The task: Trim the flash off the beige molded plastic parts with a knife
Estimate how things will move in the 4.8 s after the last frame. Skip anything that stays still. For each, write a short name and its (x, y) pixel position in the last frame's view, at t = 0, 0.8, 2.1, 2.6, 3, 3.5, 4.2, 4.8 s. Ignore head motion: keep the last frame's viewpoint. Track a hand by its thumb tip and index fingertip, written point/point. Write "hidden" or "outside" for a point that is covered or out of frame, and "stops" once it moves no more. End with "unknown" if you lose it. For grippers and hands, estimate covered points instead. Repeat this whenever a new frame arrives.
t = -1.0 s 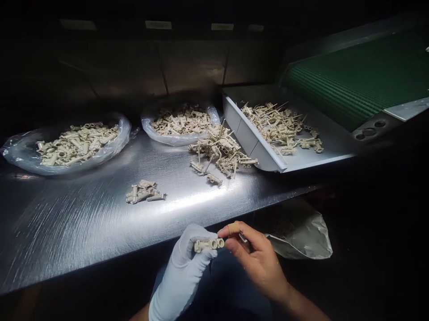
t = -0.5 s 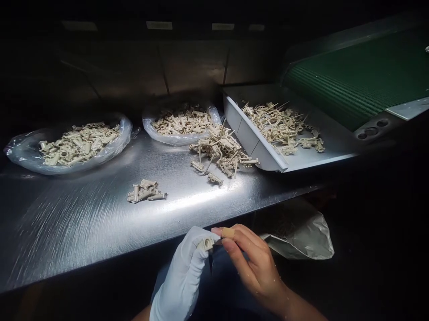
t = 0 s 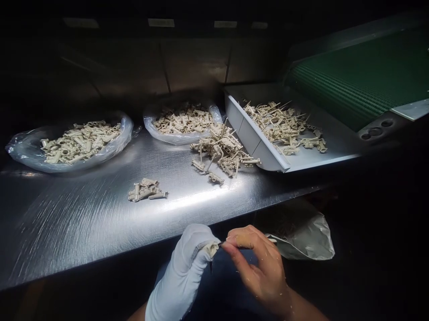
trimming knife: (227, 243) (238, 239) (301, 217) (295, 220) (295, 213) (238, 154) (234, 196) hidden
beige molded plastic part: (211, 249) (217, 246) (205, 247) (206, 249) (205, 247) (197, 157) hidden hidden
beige molded plastic part: hidden hidden hidden hidden hidden hidden (199, 211) (232, 244)
beige plastic runner stem: hidden hidden hidden hidden hidden hidden (203, 192) (227, 223)
beige molded plastic part: hidden hidden hidden hidden hidden hidden (199, 180) (228, 206)
left hand: (209, 247)/(217, 262) (215, 245)/(223, 251) (214, 245)/(209, 259) (214, 245)/(207, 259) (213, 244)/(210, 256) (205, 222)/(202, 225) (196, 210)/(195, 209) (235, 234)/(231, 247)
right hand: (229, 241)/(228, 248) (232, 236)/(229, 238) (251, 237)/(237, 244) (235, 249)/(231, 252) (243, 233)/(234, 239) (206, 173)/(206, 157) (213, 191)/(212, 192) (235, 227)/(233, 247)

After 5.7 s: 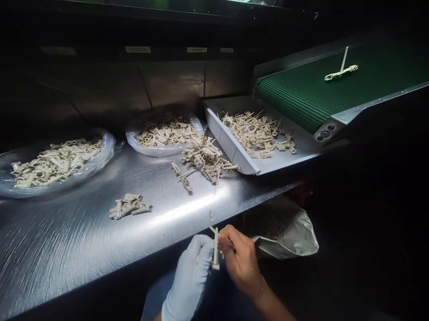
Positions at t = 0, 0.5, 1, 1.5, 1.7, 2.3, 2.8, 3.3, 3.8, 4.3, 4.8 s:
trimming knife: hidden (241, 249) hidden hidden hidden hidden hidden (243, 240) (244, 242) hidden hidden
beige molded plastic part: (216, 250) (211, 253) (203, 251) (198, 248) (198, 247) (196, 249) (204, 253) (200, 250) (196, 256) (197, 257) (195, 271)
beige plastic runner stem: (212, 225) (291, 225) hidden hidden hidden hidden hidden hidden hidden hidden hidden
left hand: (212, 239)/(215, 256) (204, 232)/(215, 244) (205, 235)/(211, 238) (200, 232)/(206, 257) (200, 232)/(205, 255) (199, 235)/(203, 260) (206, 248)/(209, 271) (200, 248)/(201, 268) (200, 252)/(204, 264) (201, 250)/(202, 268) (208, 257)/(196, 285)
right hand: (223, 233)/(222, 247) (264, 216)/(238, 223) (208, 260)/(199, 228) (203, 254)/(195, 228) (202, 253)/(194, 229) (202, 257)/(193, 232) (209, 254)/(198, 229) (208, 248)/(200, 227) (206, 251)/(197, 227) (206, 254)/(197, 228) (205, 259)/(195, 230)

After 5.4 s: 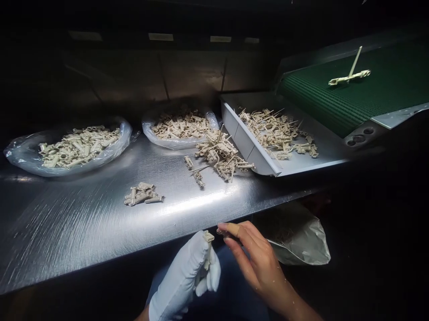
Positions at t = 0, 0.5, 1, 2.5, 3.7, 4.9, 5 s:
trimming knife: (227, 234) (228, 252) (242, 253) (231, 251) (228, 239) (226, 237) (223, 238)
beige molded plastic part: (208, 245) (203, 253) (206, 256) (207, 255) (201, 248) stops
left hand: (208, 232)/(216, 269) (208, 248)/(208, 265) (209, 249)/(207, 270) (208, 251)/(211, 269) (208, 241)/(207, 259) (216, 249)/(209, 259) (212, 243)/(206, 248)
right hand: (229, 242)/(219, 223) (225, 254)/(212, 240) (224, 251)/(231, 254) (223, 253)/(229, 252) (240, 243)/(225, 240) (223, 243)/(213, 225) (225, 243)/(213, 224)

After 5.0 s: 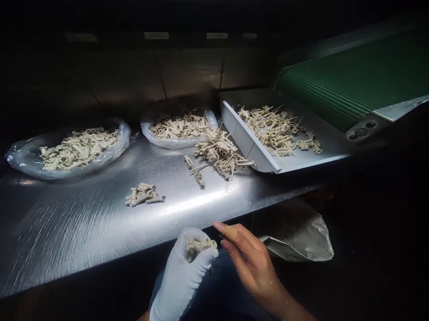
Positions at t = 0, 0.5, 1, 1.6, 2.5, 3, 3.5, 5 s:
trimming knife: (224, 236) hidden hidden hidden (227, 233) (296, 239) (294, 241) (241, 225)
beige molded plastic part: (202, 244) (205, 246) (203, 247) (204, 250) (198, 245) (203, 250) (201, 256) (205, 244)
left hand: (213, 242)/(207, 248) (210, 245)/(212, 254) (210, 245)/(211, 255) (213, 247)/(214, 259) (200, 241)/(208, 237) (210, 252)/(211, 260) (195, 252)/(204, 249) (203, 245)/(215, 240)
right hand: (225, 242)/(213, 223) (219, 247)/(213, 220) (219, 250)/(210, 232) (219, 257)/(208, 232) (226, 237)/(212, 224) (225, 249)/(225, 255) (223, 244)/(233, 263) (223, 235)/(225, 228)

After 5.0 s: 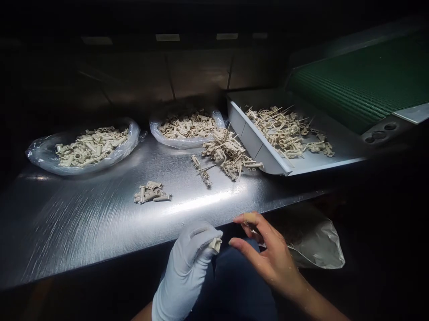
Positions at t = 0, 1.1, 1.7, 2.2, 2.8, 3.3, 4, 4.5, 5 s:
trimming knife: (251, 226) (228, 263) hidden hidden (235, 229) hidden hidden (267, 239) (269, 240)
beige molded plastic part: hidden (208, 261) (217, 244) (214, 238) (218, 236) (224, 258) (220, 242) (218, 246) (218, 246)
left hand: (211, 245)/(225, 240) (218, 248)/(209, 208) (218, 231)/(223, 256) (214, 227)/(221, 259) (220, 227)/(224, 250) (236, 252)/(221, 274) (225, 241)/(222, 257) (220, 246)/(223, 258) (220, 245)/(223, 260)
right hand: (233, 236)/(234, 230) (202, 266)/(201, 259) (229, 251)/(216, 225) (220, 251)/(213, 225) (233, 244)/(226, 212) (232, 256)/(221, 229) (232, 242)/(224, 220) stops

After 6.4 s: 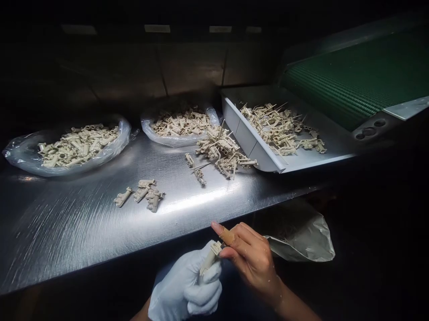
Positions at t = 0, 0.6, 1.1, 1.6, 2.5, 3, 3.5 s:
trimming knife: hidden hidden (295, 228) (295, 241) (249, 240) (247, 255) (217, 248)
beige molded plastic part: (210, 258) (210, 254) (201, 244) (202, 244) (199, 254) (201, 265) (198, 249)
left hand: (218, 248)/(207, 276) (206, 235)/(209, 277) (204, 244)/(214, 239) (208, 245)/(210, 242) (206, 251)/(207, 266) (211, 264)/(208, 277) (201, 243)/(206, 260)
right hand: (222, 250)/(212, 221) (224, 250)/(216, 215) (225, 237)/(221, 224) (228, 243)/(226, 253) (228, 242)/(228, 249) (222, 255)/(227, 261) (220, 253)/(204, 230)

